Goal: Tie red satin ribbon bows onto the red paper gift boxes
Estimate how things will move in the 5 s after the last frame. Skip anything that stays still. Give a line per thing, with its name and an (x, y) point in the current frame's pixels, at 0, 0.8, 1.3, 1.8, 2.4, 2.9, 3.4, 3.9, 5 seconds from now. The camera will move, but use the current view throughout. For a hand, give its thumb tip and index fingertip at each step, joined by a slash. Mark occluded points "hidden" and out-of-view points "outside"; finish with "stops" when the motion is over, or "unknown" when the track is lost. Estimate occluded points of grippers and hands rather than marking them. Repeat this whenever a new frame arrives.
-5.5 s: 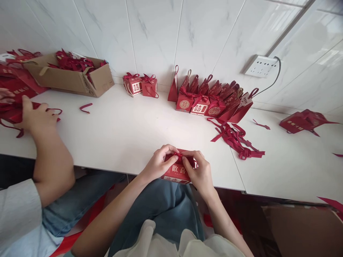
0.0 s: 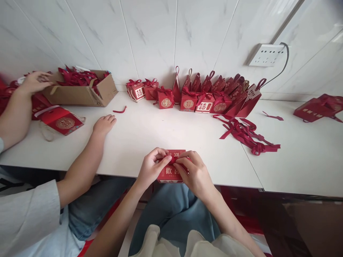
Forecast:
left hand: (171, 155)/(166, 159) (168, 161)/(163, 166) (168, 166)/(163, 170) (168, 167)/(164, 170) (169, 165)/(165, 169) (169, 166)/(167, 171) (168, 164)/(167, 167) (168, 161)/(166, 166) (168, 159)/(164, 164)
right hand: (178, 163)/(174, 164) (179, 166)/(180, 165) (183, 168)/(183, 167) unknown

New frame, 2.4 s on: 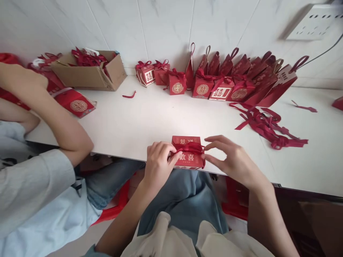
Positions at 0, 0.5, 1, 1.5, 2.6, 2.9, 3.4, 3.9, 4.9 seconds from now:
red satin ribbon: (189, 148) (181, 150) (180, 145) (184, 147) (181, 145) (182, 147) (184, 148) (188, 147) (190, 149)
left hand: (179, 152)/(175, 155) (179, 153)/(177, 158) (179, 151)/(177, 154) (179, 148)/(176, 153) (178, 146)/(174, 151) (179, 148)/(180, 149) (179, 148)/(180, 149) (180, 147)/(187, 148) (180, 148)/(190, 148)
right hand: (204, 151)/(202, 151) (178, 143)/(177, 148) (179, 138)/(180, 141) (190, 156)/(196, 160) (180, 138)/(182, 141) (180, 137)/(181, 141) (176, 137)/(175, 137) (194, 127)/(194, 130) (202, 149)/(207, 153)

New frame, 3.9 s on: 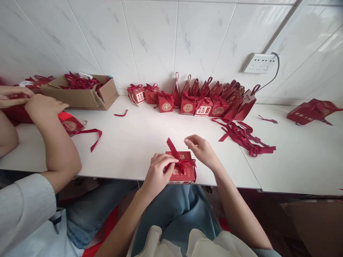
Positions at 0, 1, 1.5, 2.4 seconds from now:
right hand: (183, 142)/(184, 145) (192, 162)/(197, 165) (176, 145)/(178, 144) (188, 161)/(193, 165)

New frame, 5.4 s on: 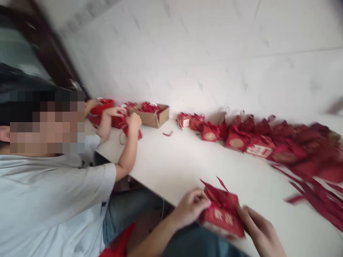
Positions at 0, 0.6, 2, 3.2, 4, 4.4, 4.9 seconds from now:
left hand: (210, 202)/(206, 207) (208, 193)/(201, 201) (209, 198)/(208, 196) (214, 195)/(212, 200) (213, 196)/(208, 202) (214, 197)/(205, 203) (213, 196)/(203, 203)
right hand: (237, 205)/(244, 228) (243, 203)/(251, 223) (236, 218)/(240, 223) (237, 209)/(235, 202) (242, 207)/(238, 199) (241, 208)/(236, 204) (237, 209)/(237, 211)

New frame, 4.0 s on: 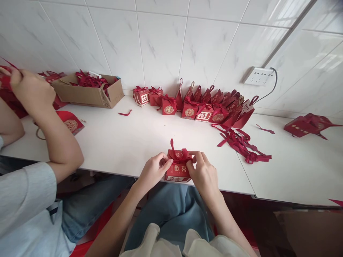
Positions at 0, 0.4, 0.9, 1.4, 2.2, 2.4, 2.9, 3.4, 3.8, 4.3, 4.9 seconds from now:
red paper gift box: (178, 167) (178, 167) (179, 167) (178, 167) (179, 166) (179, 167) (179, 166) (179, 167) (179, 168) (174, 165) (171, 165)
red satin ribbon: (179, 158) (179, 158) (179, 160) (178, 158) (179, 158) (179, 159) (179, 159) (178, 159) (178, 160) (177, 158) (172, 162)
left hand: (172, 160)/(168, 166) (172, 160)/(166, 168) (171, 160)/(165, 168) (171, 159)/(166, 167) (173, 160)/(166, 168) (172, 159)/(166, 167) (172, 160)/(164, 168) (170, 160)/(162, 166) (170, 159)/(161, 166) (161, 158)/(153, 143) (160, 158)/(160, 152)
right hand: (191, 160)/(189, 155) (191, 161)/(188, 159) (188, 162)/(188, 164) (188, 161)/(188, 161) (186, 159)/(194, 172) (185, 162)/(193, 171) (188, 160)/(193, 169) (192, 159)/(196, 168) (192, 160)/(196, 169) (197, 160)/(193, 158) (193, 165)/(193, 173)

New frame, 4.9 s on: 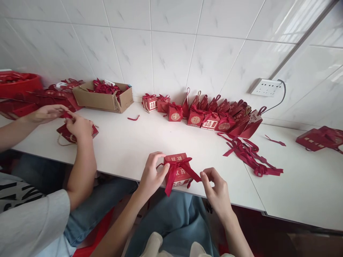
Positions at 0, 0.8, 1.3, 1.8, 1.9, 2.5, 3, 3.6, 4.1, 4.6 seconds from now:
red paper gift box: (177, 171) (179, 169) (179, 171) (176, 169) (177, 169) (178, 169) (178, 169) (193, 170) (233, 180) (300, 217)
red satin ribbon: (178, 168) (180, 167) (181, 167) (177, 166) (178, 166) (178, 167) (177, 166) (192, 169) (231, 182) (302, 225)
left hand: (167, 163)/(167, 158) (177, 162)/(179, 163) (177, 163)/(179, 164) (167, 156)/(159, 168) (170, 158)/(161, 169) (168, 160)/(160, 170) (169, 161)/(169, 159) (180, 162)/(178, 161) (233, 189)/(231, 196) (305, 241)/(312, 255)
right hand: (200, 172)/(199, 181) (181, 198)/(190, 210) (189, 177)/(191, 192) (191, 153)/(197, 167) (186, 153)/(193, 166) (191, 158)/(194, 170) (182, 187)/(190, 152) (195, 186)/(208, 156) (226, 194)/(260, 172) (276, 225)/outside

